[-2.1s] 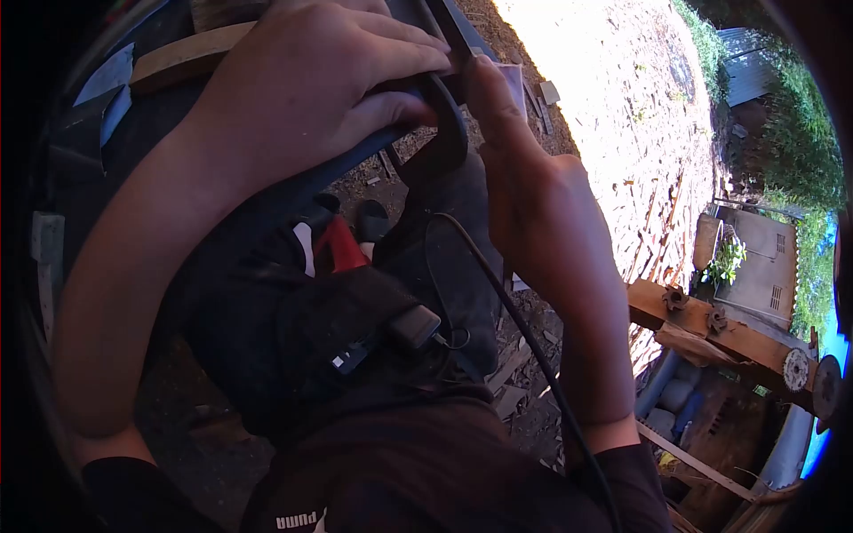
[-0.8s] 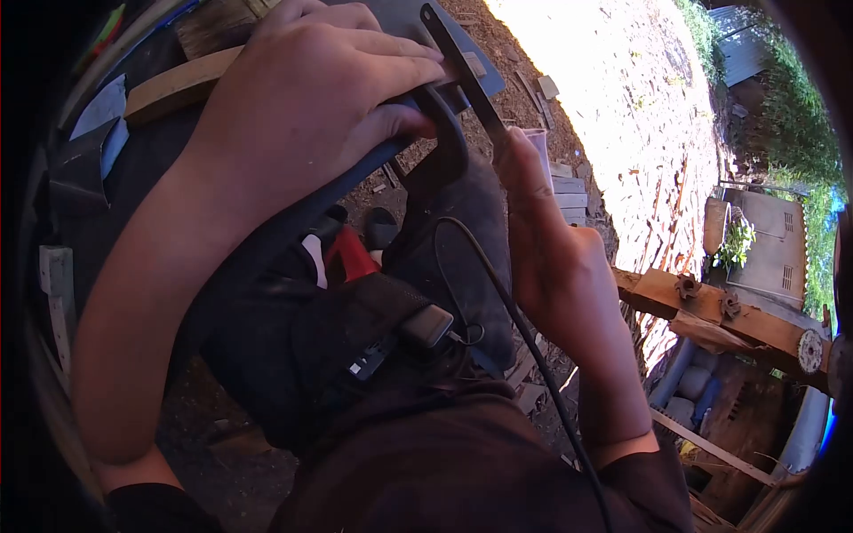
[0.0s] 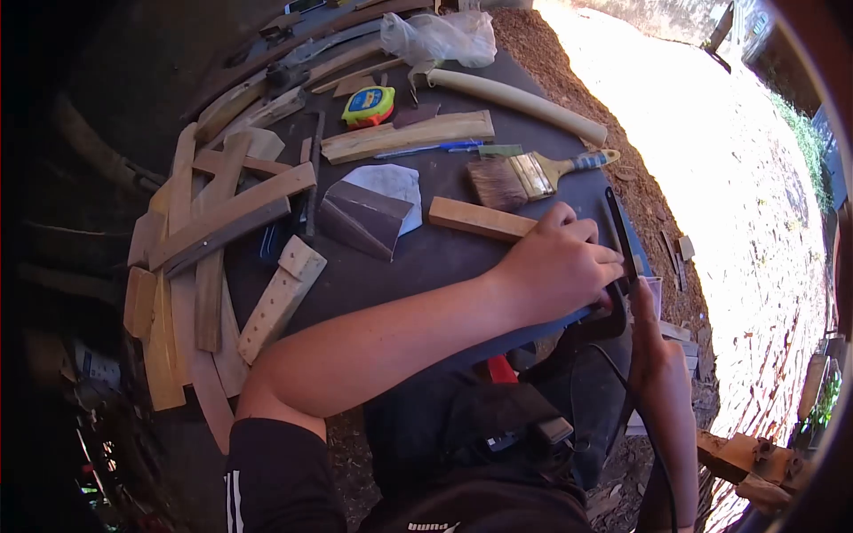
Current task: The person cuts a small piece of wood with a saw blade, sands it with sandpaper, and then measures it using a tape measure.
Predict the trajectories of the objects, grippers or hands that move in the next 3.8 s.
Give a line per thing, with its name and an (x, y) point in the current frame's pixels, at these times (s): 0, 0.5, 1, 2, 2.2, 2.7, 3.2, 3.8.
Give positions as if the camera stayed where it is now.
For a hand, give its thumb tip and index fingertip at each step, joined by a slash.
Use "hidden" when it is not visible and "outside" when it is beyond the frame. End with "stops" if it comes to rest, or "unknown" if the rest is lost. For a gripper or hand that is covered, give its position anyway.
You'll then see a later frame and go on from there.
hacksaw blade with cloth-wrapped handle: (634, 277) (631, 259) (643, 329) (637, 302) (636, 285) (635, 275) (642, 323) (630, 261)
right hand: (643, 351)/(646, 290) (638, 340)/(643, 275) (639, 371)/(650, 315) (634, 361)/(645, 302) (638, 349)/(647, 287) (640, 344)/(646, 283) (640, 366)/(649, 307) (637, 341)/(639, 285)

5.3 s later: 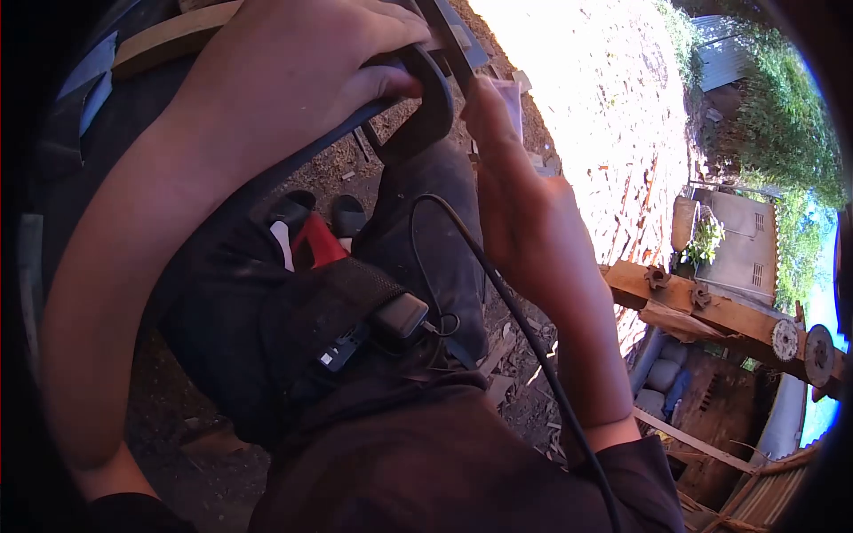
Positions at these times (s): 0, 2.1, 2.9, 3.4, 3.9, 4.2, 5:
hacksaw blade with cloth-wrapped handle: (472, 85) hidden (489, 125) (464, 40) (480, 108) (551, 209) (453, 159)

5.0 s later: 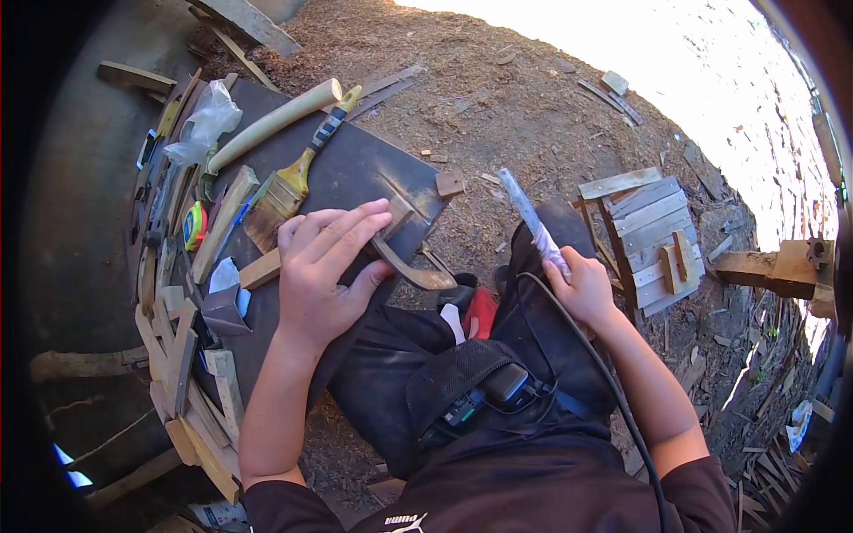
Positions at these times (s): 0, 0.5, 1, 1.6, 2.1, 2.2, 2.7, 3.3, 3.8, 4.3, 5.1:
hacksaw blade with cloth-wrapped handle: (540, 233) (558, 217) (555, 215) (554, 214) (552, 213) (552, 214) stops
left hand: (388, 267)/(386, 217) (396, 264)/(384, 217) (393, 269)/(383, 216) (393, 267)/(381, 217) (390, 253)/(380, 216) (378, 252)/(385, 212) (408, 265)/(417, 219) (417, 278)/(417, 217) (422, 276)/(413, 221) (420, 273)/(402, 228) (422, 274)/(400, 230)
right hand: (547, 264)/(563, 268) (561, 241)/(566, 261) (560, 238)/(565, 257) (559, 235)/(563, 254) (557, 234)/(561, 253) (557, 235)/(560, 253) (554, 240)/(555, 256) (551, 242)/(556, 259) (551, 241)/(554, 256) stops

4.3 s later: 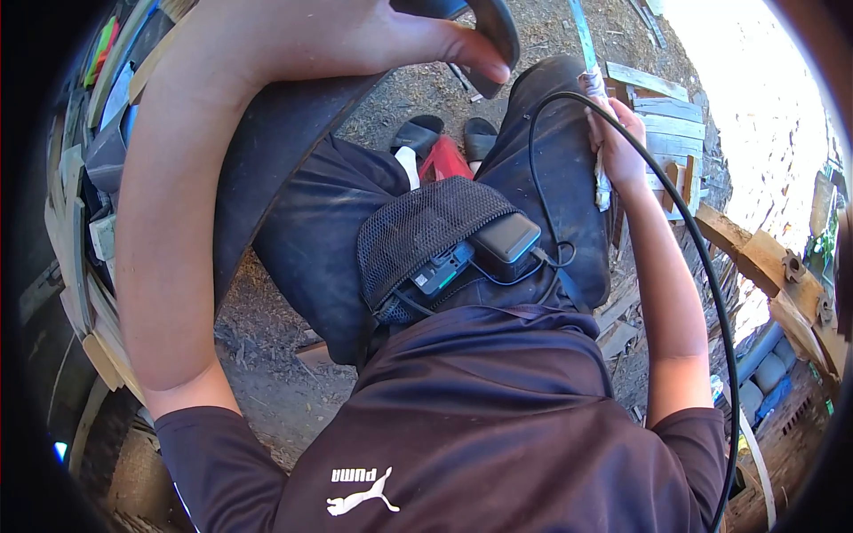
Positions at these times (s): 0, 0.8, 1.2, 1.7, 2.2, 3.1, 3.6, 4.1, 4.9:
hacksaw blade with cloth-wrapped handle: (593, 77) (594, 77) (596, 77) (599, 85) (602, 85) (624, 78) outside outside outside
metal C-clamp: (496, 29) (498, 33) (495, 28) (491, 6) (490, 7) (493, 13) (483, 13) (476, 3) (477, 3)
left hand: (472, 49)/outside (474, 52)/outside (476, 51)/outside (469, 46)/outside (475, 43)/outside (473, 56)/outside (478, 48)/outside (464, 42)/outside (321, 11)/outside
right hand: (594, 98)/(585, 113) (596, 99)/(583, 110) (596, 100)/(584, 108) (598, 100)/(584, 105) (597, 99)/(584, 107) (620, 95)/(610, 102) (630, 62)/outside (626, 95)/outside unknown

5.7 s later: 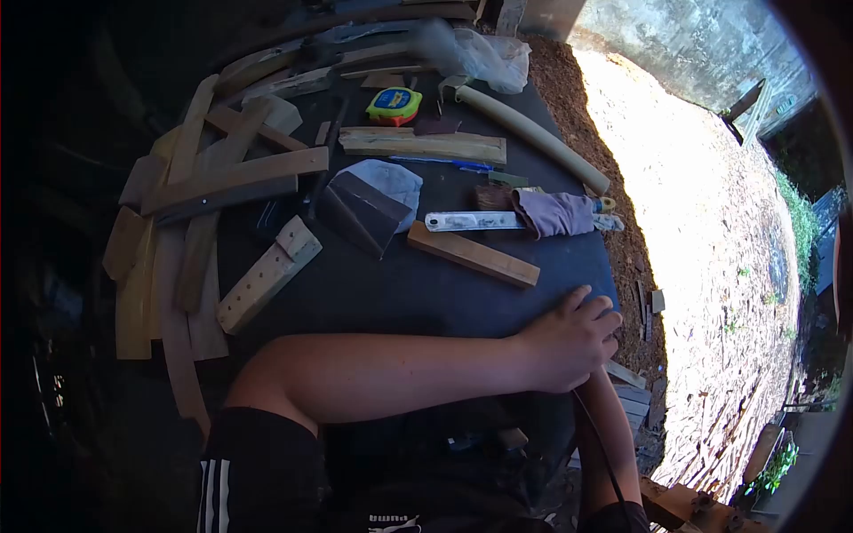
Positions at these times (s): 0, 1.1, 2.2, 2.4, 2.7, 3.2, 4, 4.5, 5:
metal C-clamp: hidden hidden hidden hidden hidden hidden (579, 362) (588, 336) (589, 339)
left hand: (586, 368)/(601, 348) (587, 373)/(585, 364) (586, 375)/(588, 364) (586, 375)/(586, 363) (589, 370)/(588, 362) (592, 365)/(587, 358) (567, 371)/(625, 304) (564, 324)/(562, 301) (563, 321)/(566, 300)
right hand: (556, 315)/(548, 312) (565, 288)/(560, 279) (554, 319)/(553, 312) (552, 323)/(550, 315) (542, 325)/(541, 318) (529, 324)/(530, 318) (597, 378)/(604, 363) (586, 358)/(593, 359) (587, 363)/(593, 364)

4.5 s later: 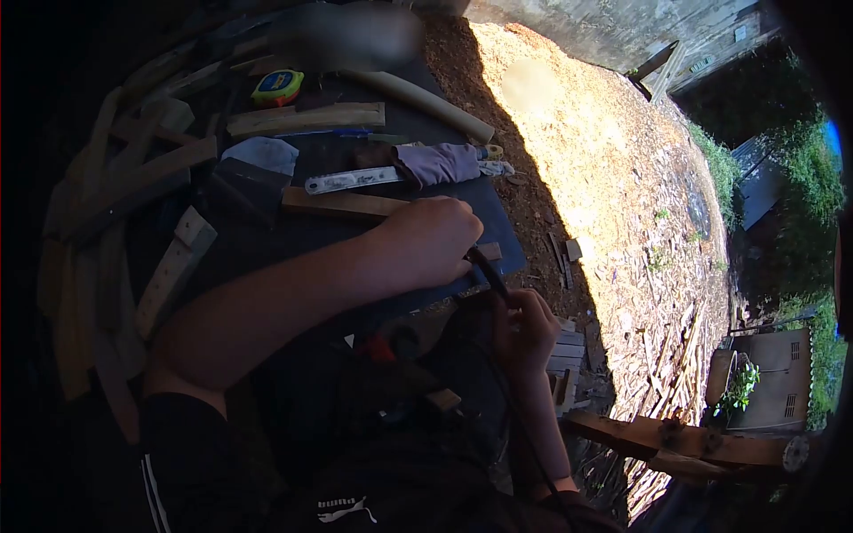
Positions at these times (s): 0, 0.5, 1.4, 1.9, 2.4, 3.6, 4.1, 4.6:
metal C-clamp: (490, 276) (491, 280) (483, 278) (479, 263) (491, 259) (497, 261) (504, 274) (501, 279)
small flat wood piece: (482, 253) (482, 253) (485, 252) (483, 251) (482, 251) (461, 219) (413, 224) (547, 268)
left hand: (462, 268)/(457, 246) (461, 265)/(461, 244) (463, 265)/(471, 243) (462, 262)/(474, 230) (465, 263)/(473, 227) (438, 237)/(450, 207) (402, 252)/(431, 246) (381, 246)/(383, 223)
right hand: (494, 299)/(502, 299) (496, 304)/(503, 303) (484, 296)/(493, 288) (477, 273)/(492, 284) (485, 265)/(500, 279) (489, 269)/(513, 282) (510, 269)/(529, 265) (527, 285)/(519, 260)

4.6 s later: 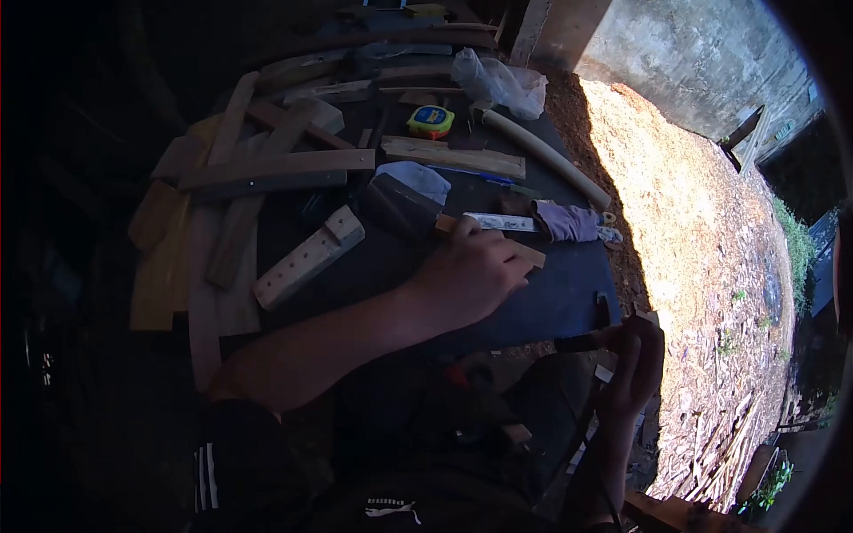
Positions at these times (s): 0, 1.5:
small flat wood piece: (645, 324) (618, 367)
left hand: (519, 284)/(523, 265) (523, 332)/(541, 323)
right hand: (628, 335)/(624, 315) (604, 375)/(621, 349)

